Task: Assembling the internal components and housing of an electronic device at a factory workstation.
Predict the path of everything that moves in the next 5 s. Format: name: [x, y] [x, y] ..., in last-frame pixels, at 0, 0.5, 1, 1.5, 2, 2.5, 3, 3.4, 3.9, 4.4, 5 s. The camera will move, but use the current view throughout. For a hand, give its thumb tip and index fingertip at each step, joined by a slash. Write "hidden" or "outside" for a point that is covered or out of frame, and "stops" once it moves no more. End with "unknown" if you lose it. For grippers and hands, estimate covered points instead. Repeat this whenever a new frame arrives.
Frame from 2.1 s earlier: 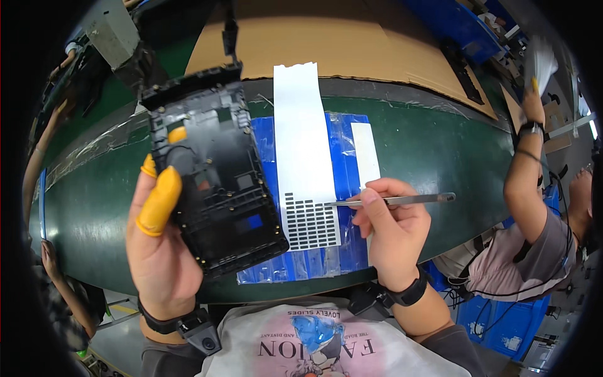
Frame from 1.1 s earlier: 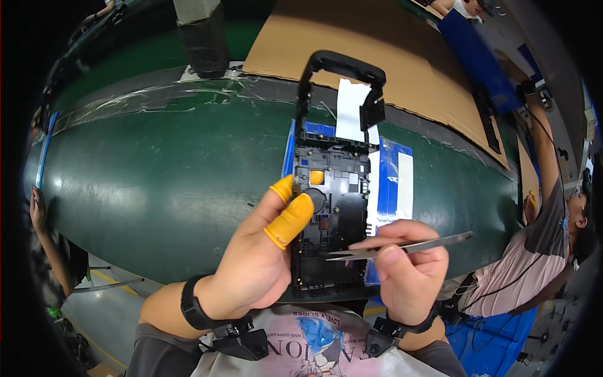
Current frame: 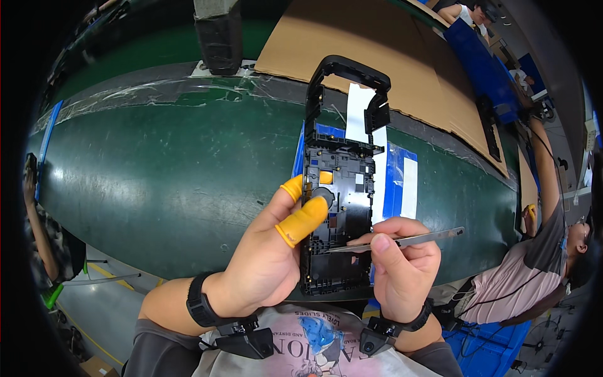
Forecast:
black plastic device housing: [339, 193] [334, 167] [330, 155] [364, 191] [350, 199] [352, 199] [131, 135] [159, 17] stops
metal tweezers: [398, 242] [425, 216] [421, 216] [412, 225] [409, 228] [405, 231] [475, 215] [463, 207] [460, 149] [435, 159] [444, 160]
left hand: [327, 213]/[330, 176] [323, 229]/[300, 152] [277, 161]/[288, 136] [329, 185]/[340, 173] [322, 193]/[335, 178] [331, 237]/[324, 173] [133, 163]/[144, 121] [148, 42]/[135, 48] [206, 79]/[203, 53] [261, 144]/[270, 133] [274, 148]/[285, 136]
right hand: [379, 242]/[378, 227] [419, 209]/[420, 199] [406, 208]/[406, 197] [397, 223]/[396, 205] unknown

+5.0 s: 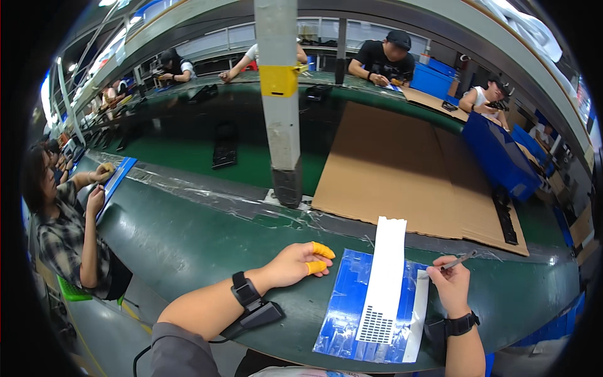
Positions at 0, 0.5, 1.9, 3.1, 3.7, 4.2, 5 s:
metal tweezers: [450, 264] [445, 265] [439, 266] [443, 259] hidden hidden [476, 247]
left hand: [323, 263]/[331, 255] [323, 264]/[331, 256] [303, 239]/[303, 231] [306, 236]/[301, 233] [309, 238]/[301, 235] [309, 238]/[303, 235] [296, 229]/[303, 220]
right hand: [431, 270]/[435, 265] [429, 270]/[431, 265] [420, 273]/[420, 270] [426, 267]/[424, 265] unknown

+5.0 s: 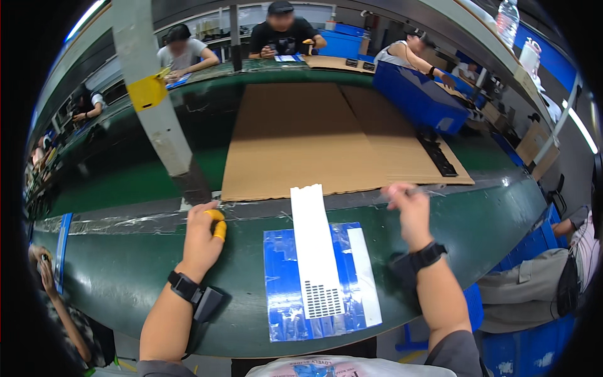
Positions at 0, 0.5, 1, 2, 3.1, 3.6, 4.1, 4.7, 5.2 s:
black plastic device housing: [436, 154] [440, 154] [367, 191] [258, 229] [264, 233] [263, 234] [262, 235] [244, 218] [246, 228]
metal tweezers: [411, 192] [454, 173] [369, 275] [370, 271] [325, 246] [325, 260] [325, 260] [371, 255] [365, 275]
left hand: [217, 229]/[220, 218] [203, 223]/[207, 212] [277, 231]/[278, 211] [247, 238]/[245, 214] [251, 235]/[252, 221] [253, 240]/[253, 224] [254, 244]/[251, 226] [245, 238]/[231, 202] [224, 232]/[235, 216]
right hand: [392, 191]/[390, 191] [459, 179]/[456, 171] [383, 249]/[376, 236] [347, 274]/[348, 265] [303, 250]/[297, 241] [301, 264]/[300, 245] [299, 265]/[298, 247] [344, 260]/[354, 256] [346, 273]/[355, 268]

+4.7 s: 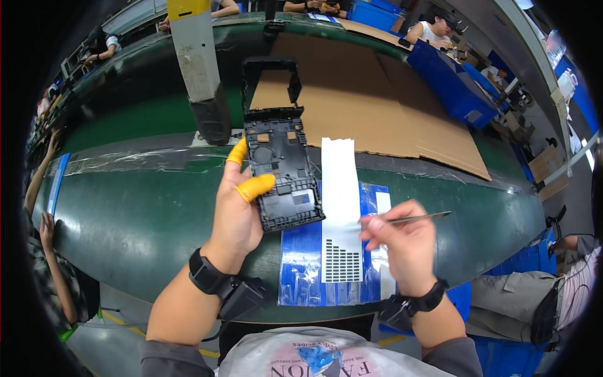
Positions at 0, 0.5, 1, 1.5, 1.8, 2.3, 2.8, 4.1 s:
black plastic device housing: [279, 153] [282, 165] [286, 164] [309, 180] [303, 182] [302, 182] [302, 181] [148, 248]
metal tweezers: [405, 220] [388, 242] [392, 237] [369, 204] [366, 209] [366, 209] [365, 209] [445, 195]
left hand: [272, 179]/[258, 137] [249, 167]/[262, 152] [269, 171]/[270, 154] [292, 189]/[295, 178] [291, 191]/[294, 178] [291, 193]/[293, 178] [290, 193]/[292, 178] [118, 289]/[129, 244]
right hand: [376, 220]/[387, 218] [369, 236]/[378, 232] [376, 234]/[382, 227] [349, 201]/[357, 188] [349, 203]/[358, 191] [346, 209]/[352, 190] [343, 207]/[349, 190] [425, 179]/[427, 174]

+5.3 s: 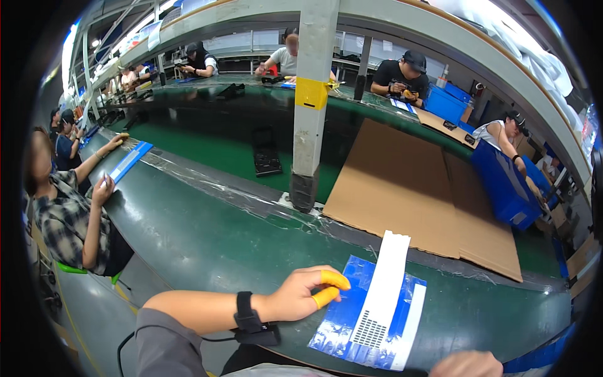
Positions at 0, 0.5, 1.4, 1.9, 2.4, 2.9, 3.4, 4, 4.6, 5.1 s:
metal tweezers: hidden hidden hidden hidden hidden [396, 281] [392, 268] [401, 244] [420, 286] [420, 286]
white backing strip with black adhesive pads: [383, 290] [383, 290] [383, 290] [383, 290] [383, 290] [383, 290] [402, 285] [365, 275] [357, 273] [414, 302]
left hand: [336, 293]/[345, 289] [324, 241]/[329, 234] [326, 250]/[330, 243] [323, 252]/[328, 245] [324, 246]/[328, 240] [331, 262]/[336, 250] [380, 255]/[375, 231] [357, 243]/[363, 216] [362, 234]/[370, 217] [407, 277]/[426, 269]

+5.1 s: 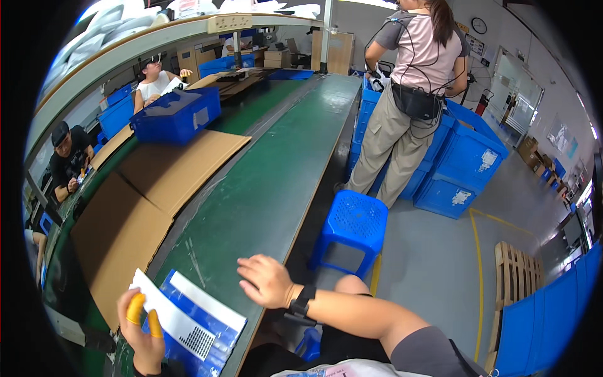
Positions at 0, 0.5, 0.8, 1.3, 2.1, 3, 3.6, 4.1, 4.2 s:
left hand: [145, 318]/[136, 303] [315, 189]/[306, 163] [303, 194]/[301, 168] [352, 204]/[348, 185] [427, 164]/[422, 165] [431, 119]/[426, 120] [432, 153]/[428, 154] [430, 183]/[426, 183] [427, 189]/[424, 188]
right hand: [238, 288]/[235, 275] [330, 245]/[328, 237] [459, 319]/[458, 323] [433, 298]/[431, 301] [471, 168]/[468, 169] [380, 94]/[378, 96] [383, 99]/[382, 101] stops

